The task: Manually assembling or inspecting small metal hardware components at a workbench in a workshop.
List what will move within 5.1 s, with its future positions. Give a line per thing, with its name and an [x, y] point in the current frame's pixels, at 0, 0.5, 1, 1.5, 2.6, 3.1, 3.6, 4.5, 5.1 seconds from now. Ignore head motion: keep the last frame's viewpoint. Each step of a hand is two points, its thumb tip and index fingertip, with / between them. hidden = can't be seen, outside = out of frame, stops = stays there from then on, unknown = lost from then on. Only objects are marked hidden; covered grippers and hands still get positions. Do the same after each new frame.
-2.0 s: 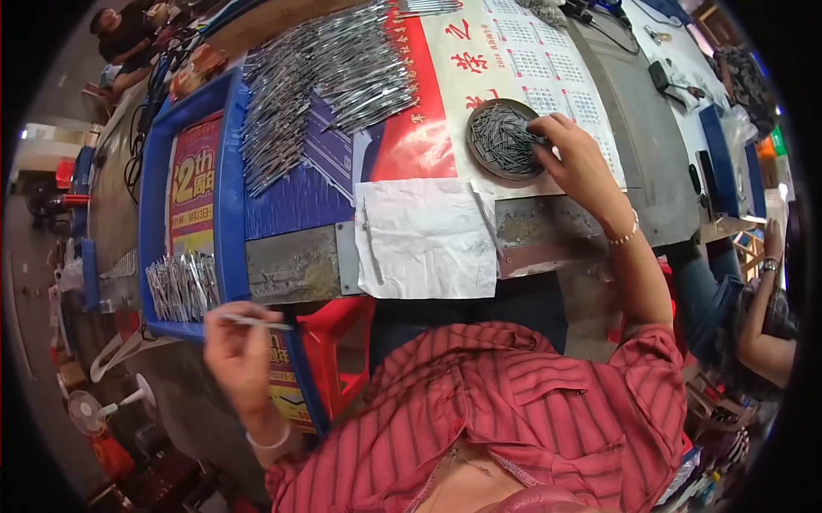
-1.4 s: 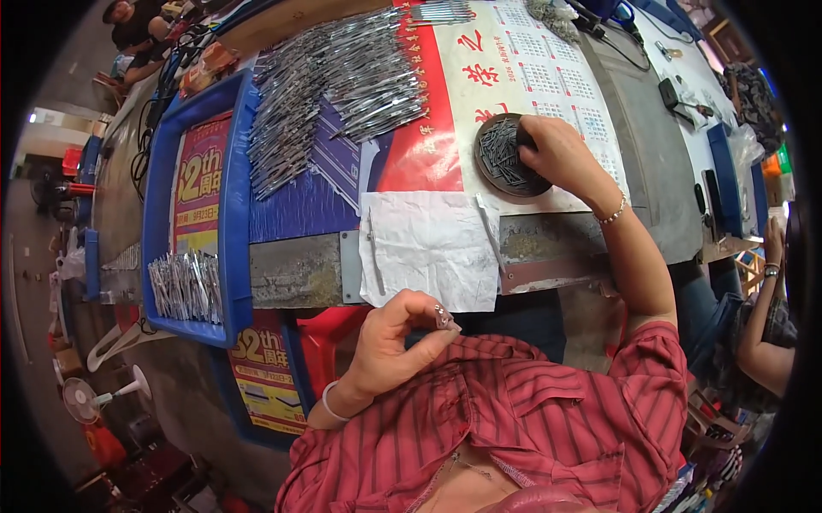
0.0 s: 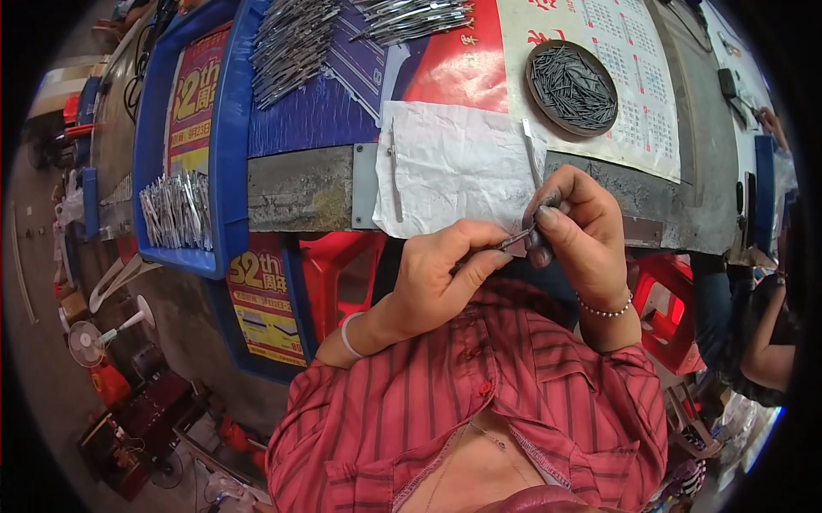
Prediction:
slim silver metal tool: [514, 239] [514, 255] [517, 261] [511, 260] [517, 255] [465, 232] [203, 266] outside outside
left hand: [501, 258]/[500, 238] [497, 269]/[495, 251] [494, 280]/[500, 268] [495, 278]/[491, 258] [490, 276]/[491, 252] [440, 256]/[430, 237] [208, 260]/[203, 252] outside outside
right hand: [544, 211]/[543, 211] [536, 240]/[538, 237] [537, 245]/[541, 239] [526, 252]/[529, 246] [531, 247]/[532, 246] [538, 216]/[525, 227] [493, 251]/[493, 251] [594, 222]/[609, 219] [585, 218]/[600, 212]

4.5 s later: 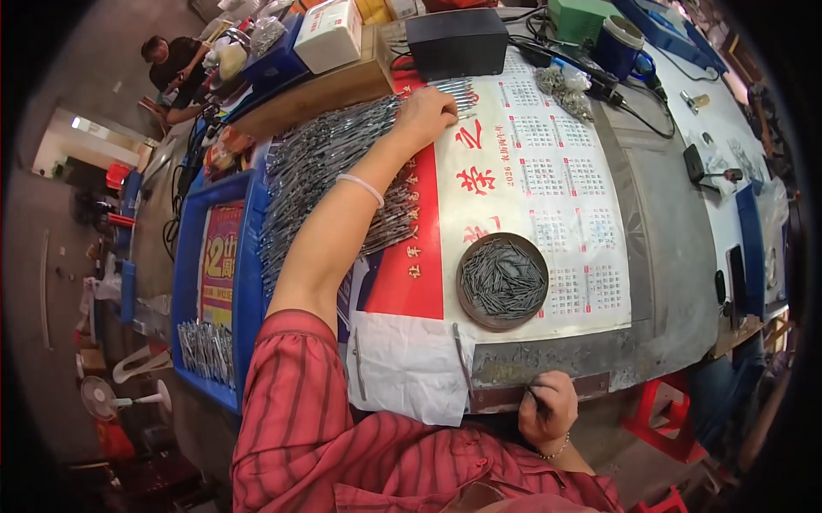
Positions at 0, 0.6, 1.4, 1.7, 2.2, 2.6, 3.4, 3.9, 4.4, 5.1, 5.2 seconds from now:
left hand: [454, 121]/[451, 115] [436, 94]/[433, 88] [417, 336]/[412, 326] [406, 391]/[405, 385] [227, 363]/[223, 350] [220, 363]/[210, 342] [531, 409]/[570, 423] [548, 407]/[554, 417] [517, 431]/[546, 434] [543, 437]/[567, 451] [546, 433]/[560, 431]
right hand: [527, 391]/[536, 390] [521, 386]/[531, 383] [518, 273]/[518, 259] [535, 246]/[534, 237] [547, 241]/[543, 234] [550, 250]/[541, 233] outside [164, 75]/[183, 70] [92, 156]/[106, 161] [123, 133]/[142, 127] [111, 144]/[134, 137]

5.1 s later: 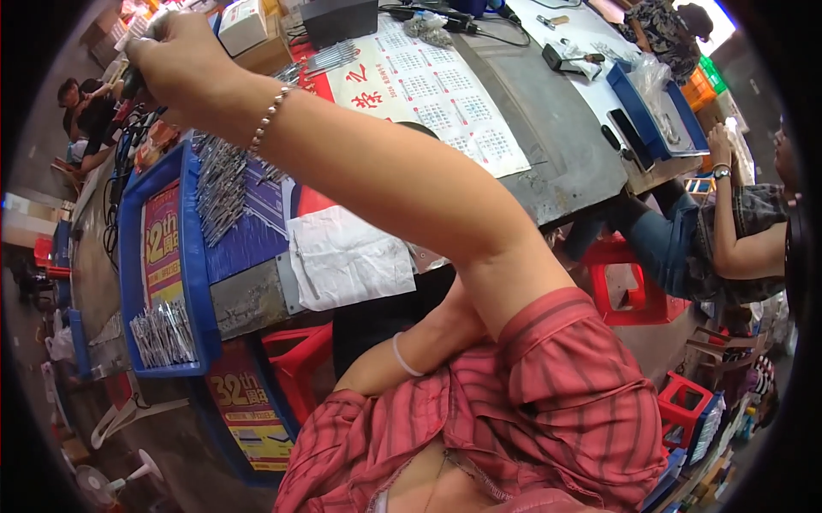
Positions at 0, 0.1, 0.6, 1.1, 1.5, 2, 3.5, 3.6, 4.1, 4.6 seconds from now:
slim silver metal tool: hidden hidden [345, 281] [334, 249] [328, 249] [324, 254] [356, 250] [356, 250] [359, 249] [376, 227]
left hand: [489, 246]/[517, 246] [495, 259]/[508, 256] [387, 304]/[396, 289] [390, 300]/[390, 281] [390, 301]/[385, 290] [385, 301]/[380, 289] [378, 289]/[398, 295] [380, 289]/[399, 295] [383, 289]/[400, 293] [383, 274]/[402, 278]
right hand: [139, 43]/[144, 49] [149, 31]/[154, 39] [404, 246]/[408, 243] [401, 254]/[404, 256] [401, 256]/[403, 256] [394, 261]/[399, 260] [401, 249]/[401, 257] [401, 251]/[402, 259] [399, 253]/[405, 261] [406, 234]/[408, 242]

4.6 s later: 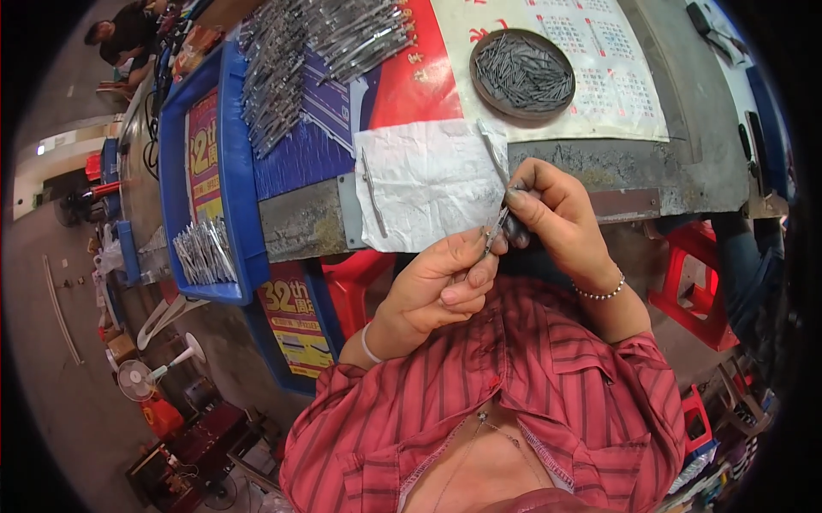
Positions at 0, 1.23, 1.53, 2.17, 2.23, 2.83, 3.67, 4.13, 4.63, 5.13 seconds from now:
slim silver metal tool: [496, 228] outside hidden hidden hidden hidden hidden hidden hidden hidden
slim silver metal tool: hidden hidden hidden hidden hidden hidden [449, 220] [469, 227] [465, 238] [465, 244]
left hand: [474, 235]/[498, 246] [555, 13]/outside unknown
right hand: [516, 190]/[515, 198] [596, 166]/[599, 164] [615, 145]/[614, 145] [609, 138]/[605, 141] [602, 136]/[600, 140] [565, 88]/[566, 77] [544, 65]/[547, 60] [519, 129]/[518, 138] [477, 193]/[485, 196] [476, 218]/[486, 211]

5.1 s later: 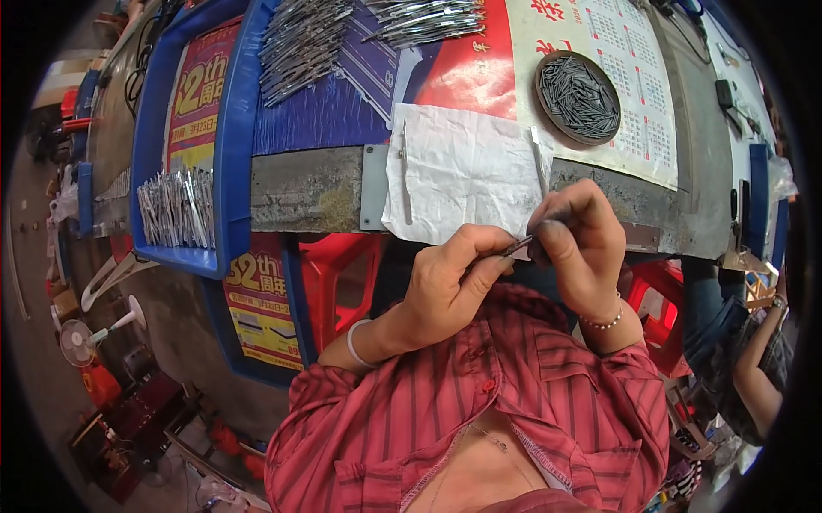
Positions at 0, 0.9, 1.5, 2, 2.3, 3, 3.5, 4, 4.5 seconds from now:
slim silver metal tool: [516, 246] [516, 232] [544, 210] [580, 191] [569, 67] outside hidden hidden hidden
left hand: [504, 260]/[505, 242] [490, 246]/[497, 230] [516, 230]/[530, 209] [554, 217]/[572, 187] [555, 72]/[563, 60] outside outside [193, 219]/[190, 210] [207, 208]/[205, 192]
right hand: [540, 223]/[546, 218] [537, 219]/[530, 215] [561, 198]/[553, 201] [594, 182]/[584, 189] [628, 194]/[626, 180] [634, 213]/[636, 208] [644, 202]/[645, 197] [640, 182]/[637, 177] [640, 187]/[640, 180]

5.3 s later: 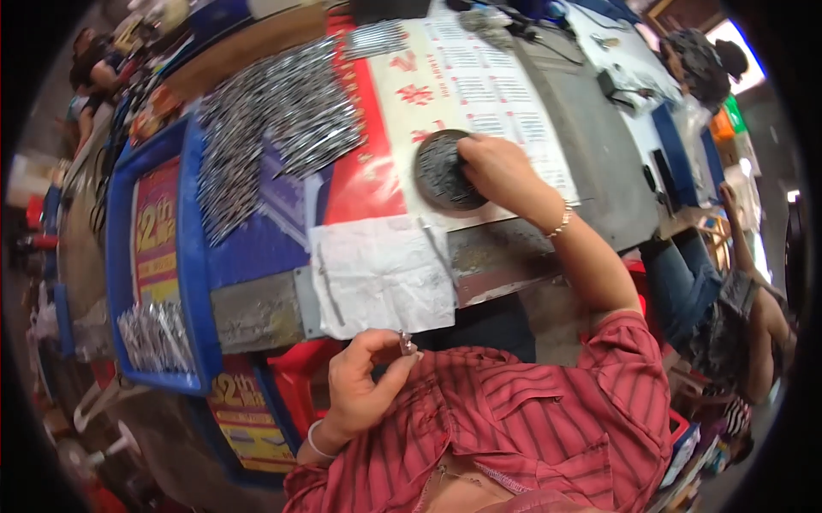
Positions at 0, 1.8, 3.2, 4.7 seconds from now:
slim silver metal tool: [407, 344] [427, 320] [442, 346] [428, 327]
left hand: [411, 357]/[399, 341] [421, 332]/[421, 317] [435, 360]/[433, 348] [436, 334]/[434, 334]
right hand: [470, 166]/[472, 159] [456, 302]/[445, 301] [469, 338]/[464, 326] [449, 322]/[449, 315]

